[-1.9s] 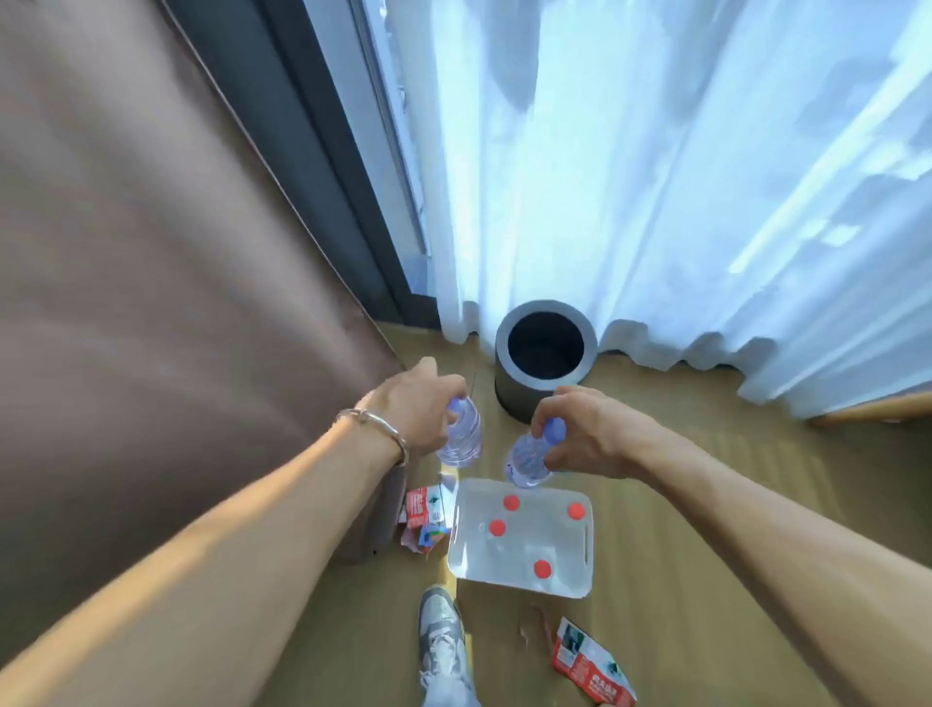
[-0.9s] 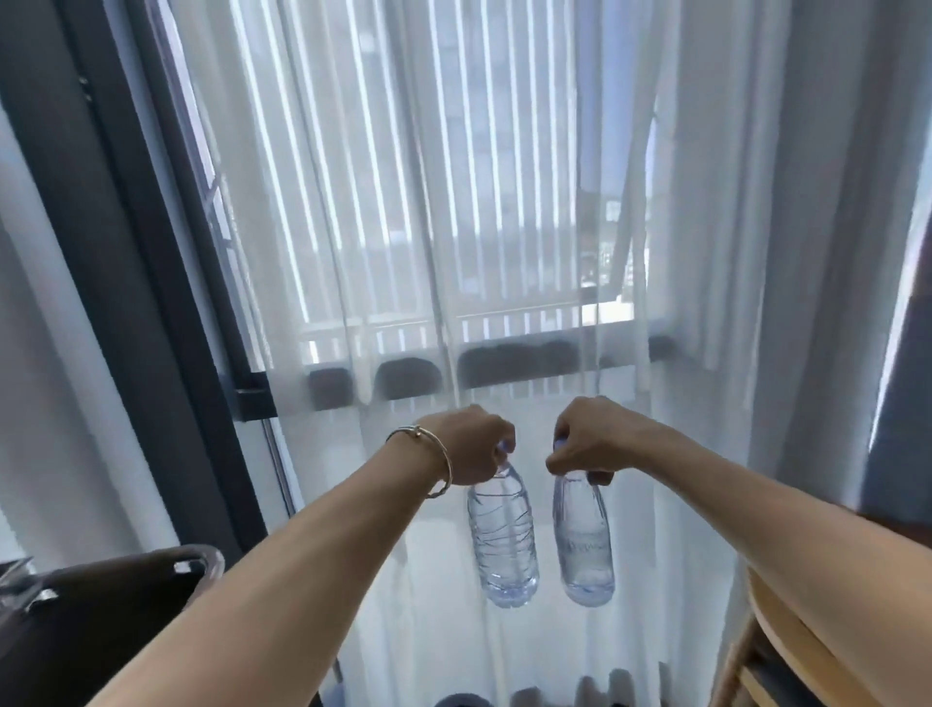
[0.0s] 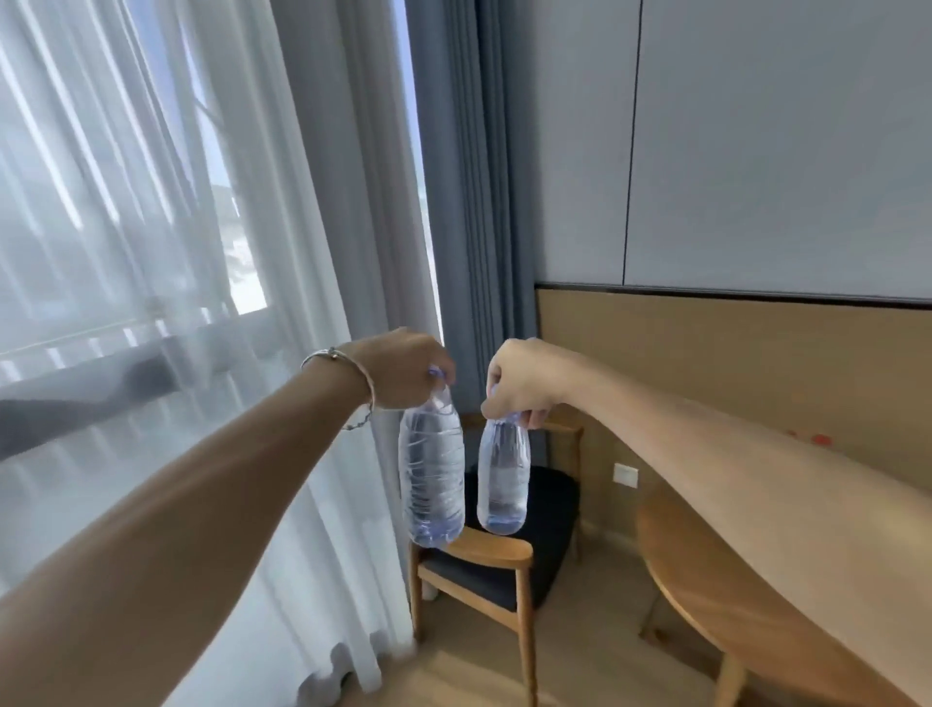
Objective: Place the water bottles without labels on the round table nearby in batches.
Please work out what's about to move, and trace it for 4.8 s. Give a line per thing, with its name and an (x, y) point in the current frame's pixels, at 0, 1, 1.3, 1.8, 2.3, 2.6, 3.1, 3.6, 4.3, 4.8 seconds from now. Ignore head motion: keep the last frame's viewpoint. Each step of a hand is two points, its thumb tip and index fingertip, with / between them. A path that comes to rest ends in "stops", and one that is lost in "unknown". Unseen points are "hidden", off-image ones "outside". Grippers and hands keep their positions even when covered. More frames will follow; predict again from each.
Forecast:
ribbed bottle with purple logo cap: (431, 462) (825, 438) (796, 478) (791, 531) (804, 524) (806, 518) (796, 518) (796, 518) hidden hidden
smooth bottle with blue cap: (504, 466) (878, 447) (835, 483) (819, 532) (824, 537) (829, 531) (830, 534) (830, 534) hidden hidden
left hand: (437, 372)/(449, 387) (831, 398)/(843, 405) (812, 451)/(817, 458) (791, 509)/(802, 511) (801, 505)/(811, 506) (804, 496)/(807, 489) (787, 389)/(788, 373) (733, 337)/(728, 319) (582, 624)/(539, 579) unknown
right hand: (492, 407)/(498, 411) (861, 414)/(866, 418) (825, 465)/(832, 470) (824, 518)/(824, 521) (831, 523)/(823, 521) (832, 512)/(829, 509) (814, 409)/(815, 403) (755, 360)/(745, 338) (618, 593)/(573, 553) outside

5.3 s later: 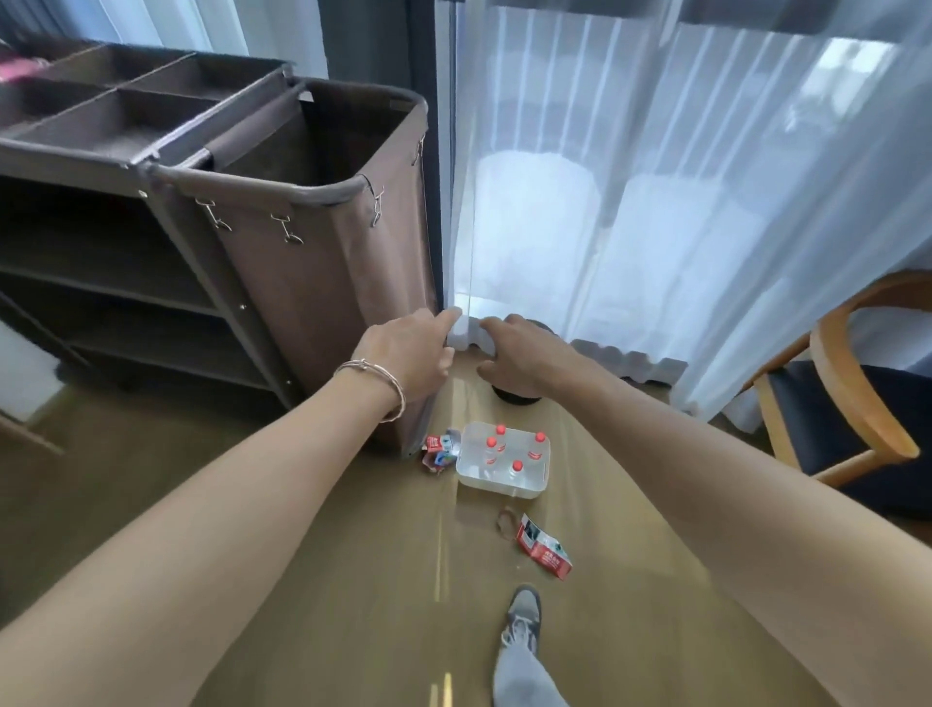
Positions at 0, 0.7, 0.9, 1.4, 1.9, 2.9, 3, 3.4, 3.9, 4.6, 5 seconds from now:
unlabeled ribbed bottle with red cap: (515, 472) (515, 472) (515, 472) (515, 472) (515, 472) (543, 362) (556, 331) (621, 167) (693, 76) outside outside
red-labeled bottle with red cap: (536, 449) (536, 449) (536, 449) (536, 449) (531, 447) (574, 368) (586, 337) (670, 186) (737, 111) outside outside
left hand: (450, 337)/(460, 295) (543, 290)/(549, 271) (536, 310)/(543, 296) (512, 381)/(516, 375) (522, 456)/(511, 454) (539, 351)/(544, 358) (549, 317)/(556, 326) (632, 132)/(641, 148) (721, 25)/(733, 35) outside outside
right hand: (478, 358)/(480, 328) (570, 300)/(568, 294) (563, 320)/(565, 313) (546, 394)/(548, 392) (533, 429)/(540, 438) (579, 352)/(574, 350) (594, 321)/(588, 320) (676, 158)/(667, 155) (758, 66)/(748, 63) outside unknown

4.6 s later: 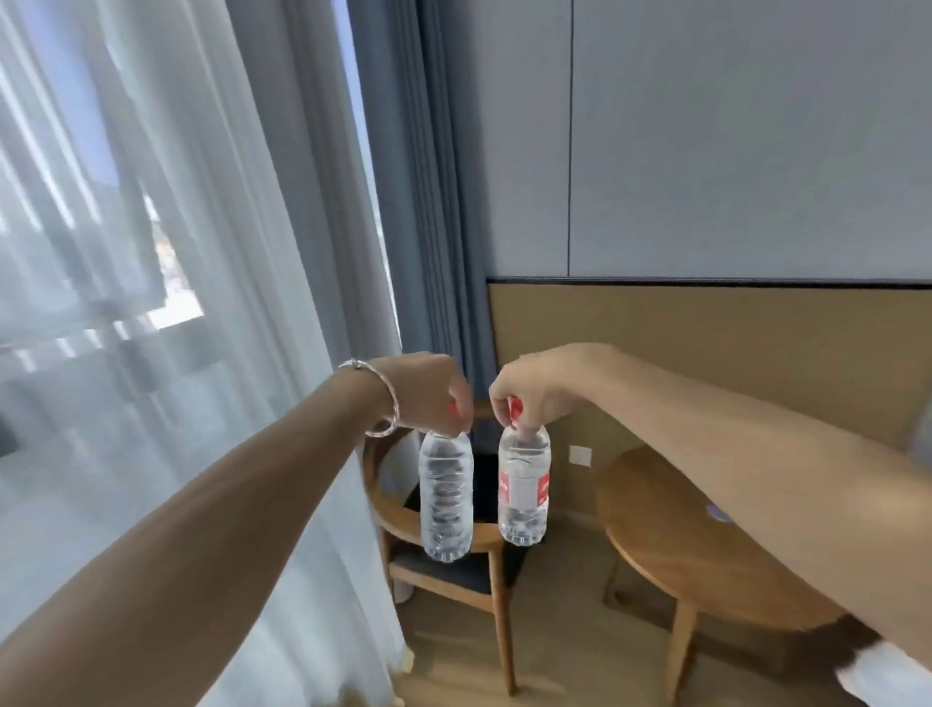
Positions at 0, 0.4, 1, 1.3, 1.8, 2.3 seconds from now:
unlabeled ribbed bottle with red cap: (446, 488) (776, 428) (785, 450) (744, 469) (747, 485) (741, 485)
red-labeled bottle with red cap: (523, 478) (828, 428) (832, 470) (770, 480) (758, 497) (753, 493)
left hand: (454, 420)/(466, 437) (770, 384)/(781, 394) (790, 435)/(796, 442) (748, 463)/(755, 470) (743, 481)/(749, 489) (740, 478)/(744, 487)
right hand: (517, 435)/(506, 425) (822, 388)/(809, 386) (837, 441)/(821, 444) (779, 469)/(778, 465) (765, 488)/(763, 489) (758, 480)/(752, 484)

